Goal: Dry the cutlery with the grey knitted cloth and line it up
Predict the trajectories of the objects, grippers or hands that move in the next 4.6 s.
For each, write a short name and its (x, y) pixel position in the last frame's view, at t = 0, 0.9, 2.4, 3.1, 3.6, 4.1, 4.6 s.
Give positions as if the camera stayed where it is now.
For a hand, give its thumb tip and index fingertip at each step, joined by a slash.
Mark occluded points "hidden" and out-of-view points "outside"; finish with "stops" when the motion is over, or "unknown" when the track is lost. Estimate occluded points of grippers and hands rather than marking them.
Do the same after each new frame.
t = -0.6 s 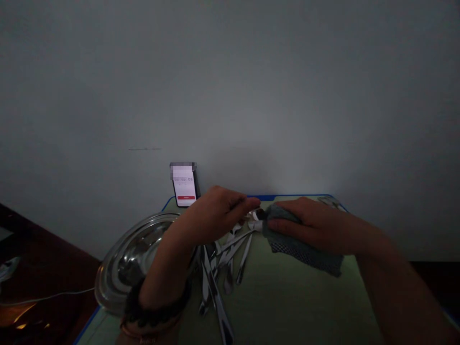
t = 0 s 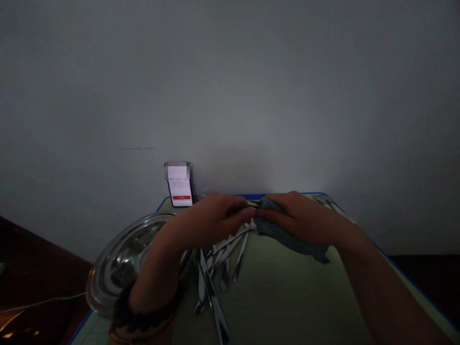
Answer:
grey knitted cloth: (287, 233) (286, 241) (313, 252) (289, 240) (280, 235) (278, 252) (282, 249)
white-handled fork: (253, 205) hidden (245, 217) (253, 214) (252, 216) (255, 225) (248, 223)
left hand: (255, 213)/(246, 228) (258, 220)/(243, 242) (231, 208)/(220, 230) (237, 208)/(222, 226) (240, 217)/(240, 210) (252, 235)/(247, 234) (234, 230)/(234, 231)
right hand: (257, 212)/(258, 221) (254, 224)/(256, 228) (275, 239)/(279, 241) (258, 227)/(262, 230) (257, 230)/(262, 225) (248, 237)/(255, 245) (253, 235)/(256, 241)

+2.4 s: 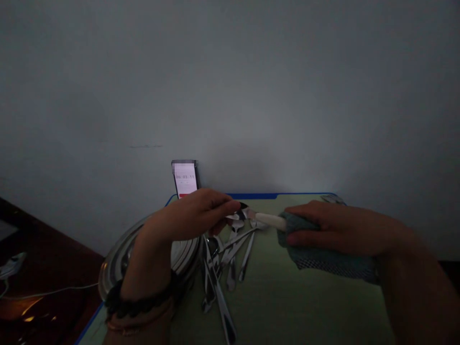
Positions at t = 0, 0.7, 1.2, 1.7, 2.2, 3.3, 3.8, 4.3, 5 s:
grey knitted cloth: (323, 253) (298, 241) (288, 235) (286, 253) (290, 249) (296, 257) (312, 244) (280, 246) (280, 246)
white-handled fork: (253, 216) (260, 212) (260, 214) (262, 224) (255, 222) (256, 226) (245, 218) (253, 215) (322, 212)
left hand: (238, 206)/(227, 228) (245, 206)/(230, 224) (247, 215)/(248, 209) (261, 235)/(255, 232) (242, 228)/(242, 230) (260, 240)/(249, 255) (236, 226)/(230, 240) (265, 213)/(254, 221) (321, 221)/(306, 202)
right hand: (285, 239)/(288, 241) (266, 226)/(270, 229) (266, 229)/(270, 224) (256, 236)/(264, 244) (262, 234)/(264, 240) (264, 243)/(262, 245) (276, 223)/(282, 229) (263, 228)/(253, 215) (332, 212)/(325, 210)

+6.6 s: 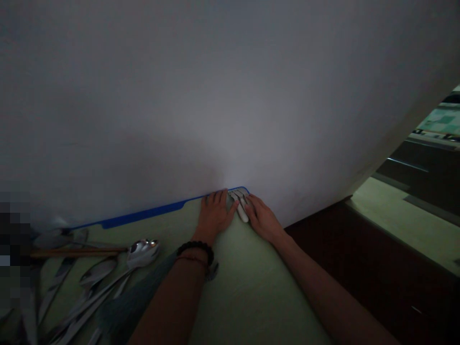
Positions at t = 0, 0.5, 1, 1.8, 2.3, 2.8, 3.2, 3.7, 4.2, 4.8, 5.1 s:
grey knitted cloth: (134, 302) (134, 302) (134, 302) (134, 302) (154, 313) (188, 261) (191, 250) (185, 251) (191, 230) (172, 242) (157, 270)
steel soup spoon: (108, 286) (108, 286) (108, 286) (108, 286) (108, 286) (102, 266) (98, 250) (120, 301) (131, 298) (127, 295) (143, 287)
left hand: (236, 202)/(226, 190) (233, 200)/(225, 189) (217, 209)/(216, 190) (81, 235)/(74, 235) outside unknown
right hand: (245, 206)/(244, 196) (245, 210)/(245, 196) (234, 235)/(232, 209) (169, 257)/(164, 228) (148, 331)/(131, 287) (190, 266)/(190, 255) (195, 253)/(198, 248) (177, 275)/(179, 245) (195, 229)/(193, 226) (185, 226)/(168, 231) (144, 270)/(149, 247)

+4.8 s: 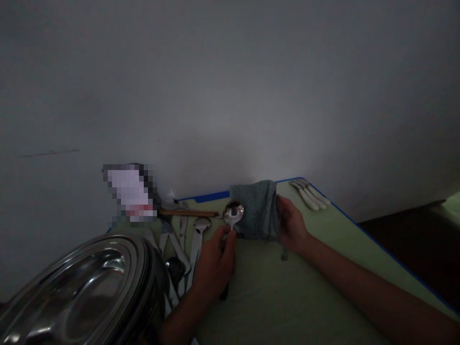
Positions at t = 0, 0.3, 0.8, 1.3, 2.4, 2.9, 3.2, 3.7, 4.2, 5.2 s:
grey knitted cloth: (257, 210) (251, 229) (260, 212) (258, 219) (248, 212) (249, 217) (249, 214) stops
steel soup spoon: (229, 243) (235, 242) (242, 248) (244, 245) (231, 238) (224, 233) (226, 230) (229, 229) (228, 234) (229, 236)
left hand: (235, 231)/(238, 239) (242, 241)/(246, 246) (250, 249)/(247, 266) (250, 251)/(246, 268) (234, 235)/(233, 255) (227, 233)/(228, 253) (229, 234)/(229, 255) (233, 233)/(231, 255) (234, 235)/(232, 256) (235, 238)/(234, 257)
right hand: (273, 196)/(256, 200) (251, 223)/(245, 210) (265, 198)/(256, 201) (260, 203)/(255, 204) (243, 197)/(241, 199) (236, 201)/(236, 201) (242, 205)/(239, 200) (237, 199)/(237, 198) stops

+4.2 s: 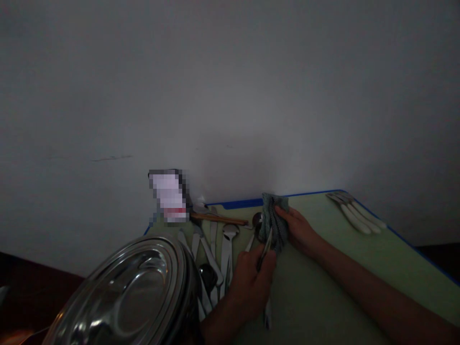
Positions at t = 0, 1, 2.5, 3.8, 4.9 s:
grey knitted cloth: (274, 220) (276, 223) (279, 227) (278, 225) (254, 202)
steel soup spoon: (266, 247) (267, 250) (268, 252) (269, 251) (253, 234)
left hand: (274, 250)/(271, 272) (275, 254)/(274, 274) (275, 254)/(271, 277) (276, 255)/(272, 277) (242, 253)/(257, 277)
right hand: (273, 207)/(270, 210) (274, 206)/(272, 211) (279, 221)/(275, 212) (275, 214)/(274, 210) (239, 195)/(247, 192)

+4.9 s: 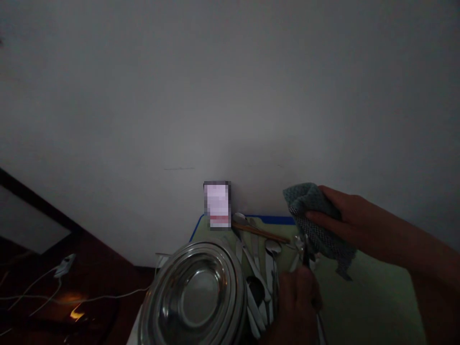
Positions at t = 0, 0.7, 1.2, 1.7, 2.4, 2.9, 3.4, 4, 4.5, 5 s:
grey knitted cloth: (318, 222) (323, 225) (318, 219) (313, 218) (311, 221) (306, 221) (306, 223) (340, 197) (360, 276) (385, 264)
steel soup spoon: (305, 251) (309, 255) (308, 253) (306, 254) (305, 255) (302, 252) (301, 258) (309, 231) (289, 271) (313, 259)
left hand: (297, 268)/(310, 296) (308, 276)/(322, 299) (310, 278)/(322, 302) (314, 279)/(319, 298) (313, 277)/(319, 299) (312, 274)/(318, 297) (309, 273)/(315, 294) (292, 224)/(297, 260) (285, 290)/(256, 305) (322, 278)/(306, 313)
right hand: (303, 213)/(308, 211) (313, 221)/(315, 217) (317, 217)/(305, 212) (310, 215)/(303, 212) (311, 209)/(304, 214) (295, 212)/(296, 210) (289, 204)/(294, 213) (332, 184)/(321, 170) (330, 259)/(323, 267) (340, 228)/(335, 234)

